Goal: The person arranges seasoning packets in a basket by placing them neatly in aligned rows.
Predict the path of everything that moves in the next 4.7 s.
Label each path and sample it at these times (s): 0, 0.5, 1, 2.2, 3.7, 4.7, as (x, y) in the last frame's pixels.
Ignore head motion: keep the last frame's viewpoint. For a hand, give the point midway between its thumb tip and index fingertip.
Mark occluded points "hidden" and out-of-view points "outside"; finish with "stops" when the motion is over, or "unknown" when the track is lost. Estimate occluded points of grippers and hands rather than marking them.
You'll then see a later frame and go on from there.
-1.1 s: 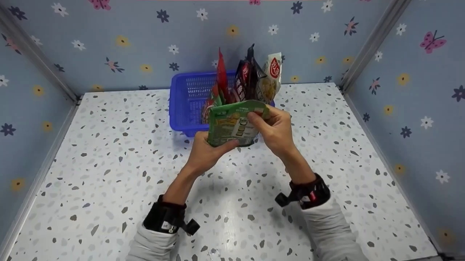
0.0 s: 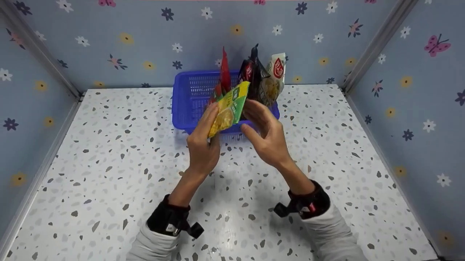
yellow and green seasoning packet: (228, 110) (235, 118) (239, 119) (261, 103) (221, 92) (200, 101)
left hand: (213, 112) (216, 117) (220, 120) (194, 123) (190, 122) (191, 122)
right hand: (239, 110) (236, 115) (240, 116) (262, 101) (218, 88) (195, 103)

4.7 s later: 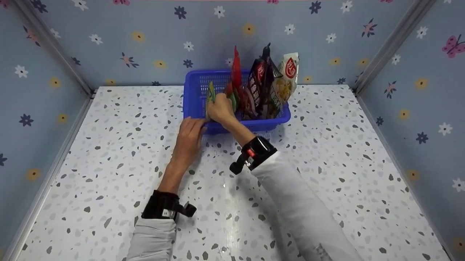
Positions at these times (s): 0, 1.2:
right hand: (206, 102) (216, 106)

